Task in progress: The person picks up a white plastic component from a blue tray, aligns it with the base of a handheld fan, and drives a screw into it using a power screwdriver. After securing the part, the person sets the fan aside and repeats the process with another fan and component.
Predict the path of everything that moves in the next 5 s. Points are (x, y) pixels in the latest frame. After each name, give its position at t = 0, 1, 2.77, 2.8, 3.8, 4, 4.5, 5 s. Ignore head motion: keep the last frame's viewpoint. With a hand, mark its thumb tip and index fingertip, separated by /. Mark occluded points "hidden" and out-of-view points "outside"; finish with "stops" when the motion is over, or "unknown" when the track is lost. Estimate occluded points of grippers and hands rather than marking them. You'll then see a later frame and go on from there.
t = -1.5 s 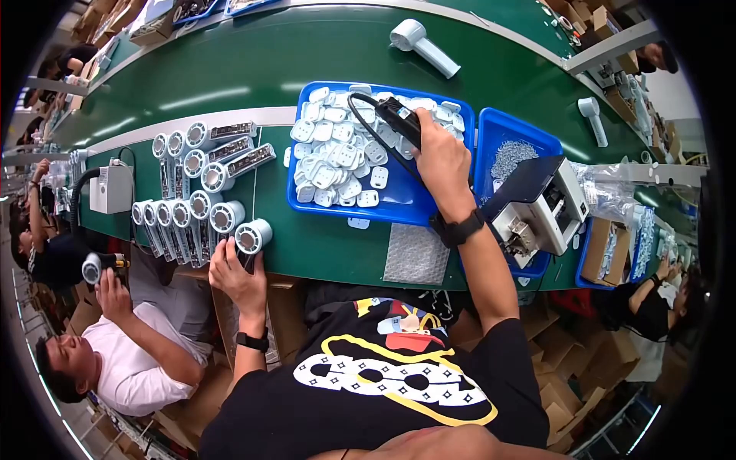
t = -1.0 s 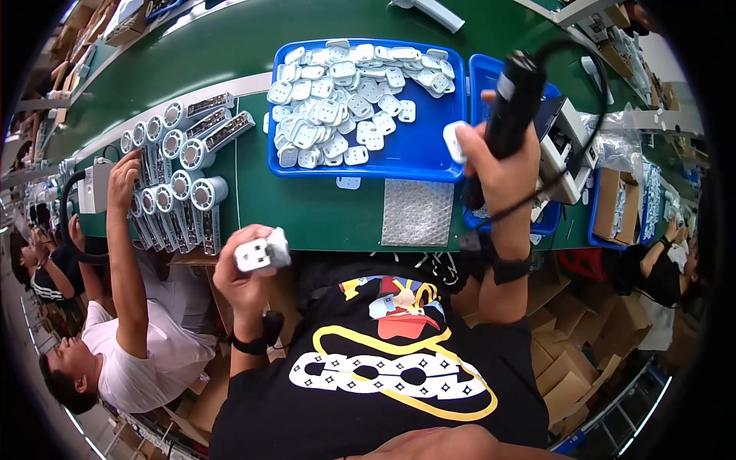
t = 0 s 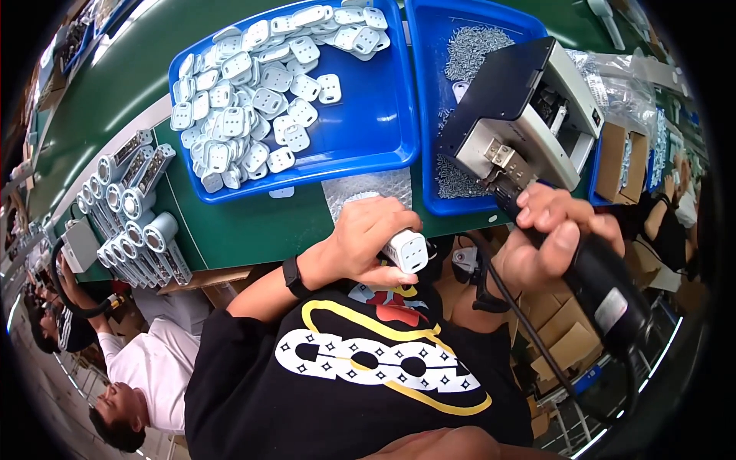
black power screwdriver: (581, 270) (578, 293) (532, 337) (531, 336) (555, 332) (528, 305) (540, 314) (437, 92)
pale blue handheld fan: (391, 236) (387, 226) (385, 235) (386, 236) (390, 235) (390, 234) (384, 235) (324, 149)
white plastic base cap: (413, 253) (405, 232) (417, 246) (419, 248) (417, 245) (419, 247) (423, 241) hidden
left hand: (416, 283)/(413, 229) (410, 262)/(417, 206) (415, 278)/(421, 218) (416, 279)/(422, 218) (416, 279)/(425, 219) (416, 280)/(424, 219) (417, 280)/(424, 220) outside
right hand: (575, 234)/(599, 212) (599, 308)/(617, 254) (563, 407)/(605, 327) (562, 399)/(602, 315) (595, 376)/(640, 306) (577, 385)/(611, 307) (566, 355)/(597, 294) (379, 122)/(403, 70)

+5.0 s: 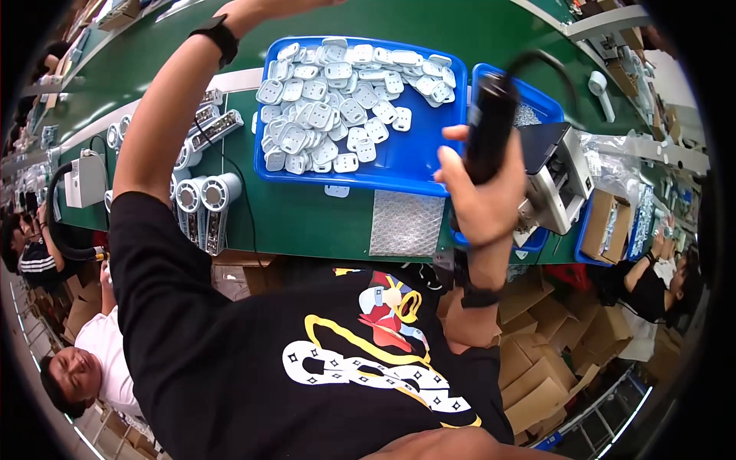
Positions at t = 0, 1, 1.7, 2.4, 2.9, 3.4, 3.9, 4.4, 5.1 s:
black power screwdriver: (488, 138) (405, 144) (475, 253) (555, 310) (538, 286) (565, 275) (542, 296) (560, 287) (353, 111)
pale blue handheld fan: (451, 185) (489, 30) stops
pale blue handheld fan: (217, 207) (227, 263) (435, 234) (437, 219) (435, 213) (445, 213) (438, 212) (418, 167) outside
pale blue handheld fan: (191, 209) (191, 209) (191, 209) (191, 209) (191, 209) (191, 209) (191, 209) (191, 209) (213, 221)
white plastic base cap: hidden hidden (424, 251) (443, 254) (449, 255) (453, 254) (457, 253) (446, 209) hidden
left hand: (339, 2)/outside (236, 265)/(197, 253) (431, 249)/(434, 240) (447, 242)/(445, 243) (452, 245)/(450, 245) (456, 242)/(453, 243) (457, 240)/(455, 242) (435, 185)/(432, 186) (200, 198)/(175, 192)
right hand: (446, 150)/(468, 119) (392, 174)/(414, 150) (433, 249)/(465, 228) (580, 345)/(611, 306) (548, 330)/(585, 293) (577, 271)/(600, 251) (546, 337)/(579, 301) (568, 286)/(592, 259) (362, 109)/(363, 93)

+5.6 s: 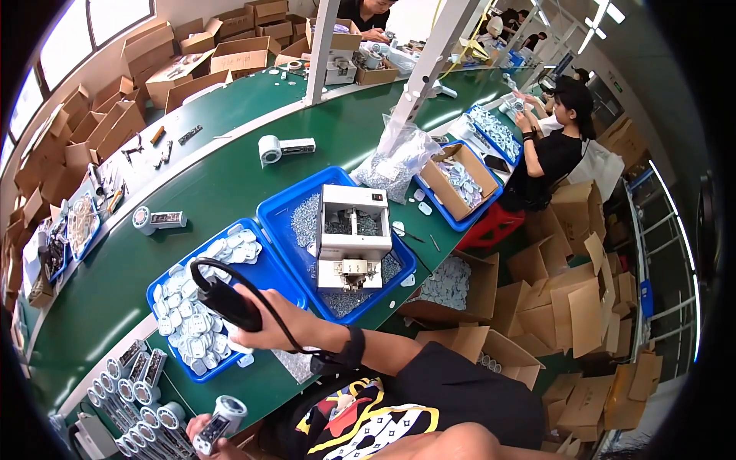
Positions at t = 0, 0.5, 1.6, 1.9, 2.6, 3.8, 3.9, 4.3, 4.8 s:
black power screwdriver: (233, 307) (349, 332) (356, 305) (366, 308) (355, 295) (232, 311) (231, 311) (232, 328) (222, 320)
pale blue handheld fan: (219, 423) (305, 354) (304, 330) (299, 328) (287, 323) (142, 234) stops
pale blue handheld fan: (174, 424) (174, 424) (174, 424) (174, 424) (174, 424) (174, 424) (174, 424) (174, 424) (211, 435)
white plastic base cap: (239, 343) (326, 362) (341, 338) (338, 340) (340, 336) hidden hidden hidden hidden
left hand: (219, 439)/(197, 420) (341, 369)/(325, 346) (351, 355)/(333, 329) (350, 357)/(331, 331) (350, 355)/(332, 328) (137, 277)/(116, 250) (140, 341)/(115, 322) (202, 438)/(183, 439) (195, 437)/(180, 417)
right hand: (233, 336)/(231, 306) (325, 361)/(328, 333) (369, 321)/(372, 276) (376, 320)/(388, 279) (371, 293)/(368, 259) (237, 308)/(224, 294) (237, 310)/(222, 295) (234, 324)/(217, 308) (232, 327)/(217, 297)

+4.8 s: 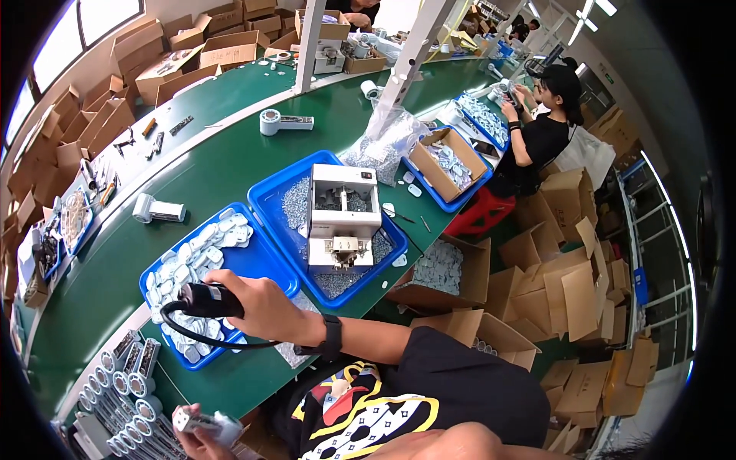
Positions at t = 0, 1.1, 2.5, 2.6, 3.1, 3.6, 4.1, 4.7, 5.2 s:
black power screwdriver: (216, 301) (378, 225) (317, 309) (312, 301) (370, 266) (336, 260) (381, 245) (375, 227) (381, 230)
pale blue handheld fan: (207, 426) (291, 315) (297, 313) (295, 314) (290, 310) stops
left hand: (191, 427)/(176, 408) (314, 323)/(314, 314) (309, 329)/(304, 316) (305, 326)/(304, 317) (312, 318)/(317, 311) stops
right hand: (227, 309)/(211, 277) (364, 219)/(381, 197) (304, 326)/(311, 288) (301, 319)/(311, 281) (386, 273)/(402, 209) (338, 274)/(349, 227) (372, 235)/(395, 205) (357, 219)/(370, 194) (364, 223)/(381, 194)

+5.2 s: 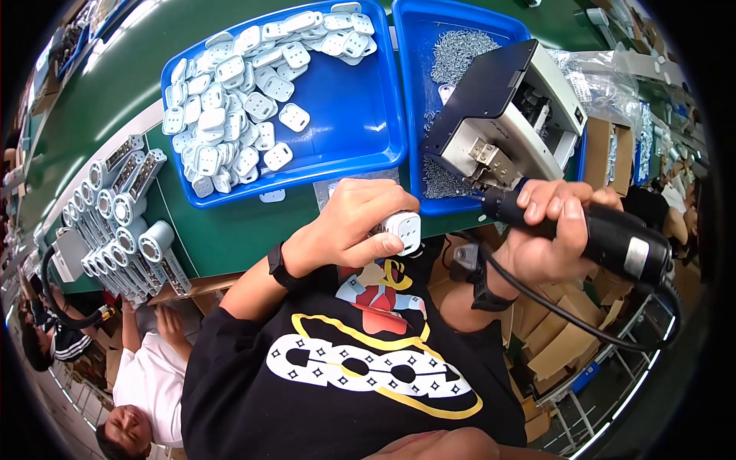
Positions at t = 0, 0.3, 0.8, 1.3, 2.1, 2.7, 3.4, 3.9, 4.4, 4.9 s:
black power screwdriver: (575, 228) (560, 313) (600, 275) (578, 303) (402, 131) (296, 85) (438, 221) (583, 223) (540, 302) (552, 300)
pale blue handheld fan: (385, 223) (385, 224) (411, 213) (433, 260) (169, 10) stops
pale blue handheld fan: (161, 253) (161, 253) (161, 253) (161, 253) (161, 253) (184, 272) (362, 228) (378, 226) stops
white plastic base cap: hidden hidden hidden hidden hidden hidden (387, 255) (396, 239) (407, 237) (405, 238)
left hand: (410, 244)/(411, 210) (410, 252)/(411, 217) (419, 256)/(415, 217) (407, 250)/(398, 216) (187, 182)/(177, 140) (180, 286)/(143, 286) (390, 283)/(388, 217) (406, 268)/(401, 213) stops
right hand: (571, 203)/(606, 185) (593, 362)/(634, 305) (592, 299)/(623, 244) (546, 297)/(582, 257) (373, 172)/(399, 142) (315, 119)/(311, 82) (380, 250)/(411, 205) (575, 197)/(600, 175) (559, 373)/(610, 291) (574, 332)/(615, 284)

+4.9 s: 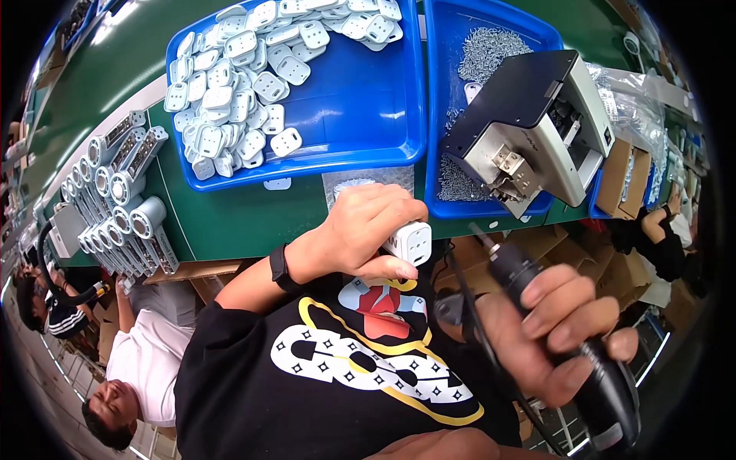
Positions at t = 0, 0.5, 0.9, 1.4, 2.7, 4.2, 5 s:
black power screwdriver: (566, 339) (559, 354) (573, 325) (567, 342) (280, 108) (530, 270) (532, 378)
pale blue handheld fan: (393, 228) (395, 231) (393, 230) (399, 233) outside outside hidden
pale blue handheld fan: (151, 230) (151, 230) (151, 230) (151, 230) (151, 230) (395, 238) (403, 235)
white plastic base cap: hidden hidden hidden hidden hidden (412, 261) (431, 263)
left hand: (418, 282)/(418, 218) (419, 289)/(421, 219) (420, 284)/(420, 220) (421, 287)/(422, 224) outside (423, 297)/(423, 237) (438, 303)/(436, 237)
right hand: (582, 376)/(628, 332) (582, 414)/(630, 354) (596, 366)/(632, 308) (597, 403)/(640, 345) (301, 135)/(295, 90) (457, 263)/(512, 218) (528, 450)/(593, 400)

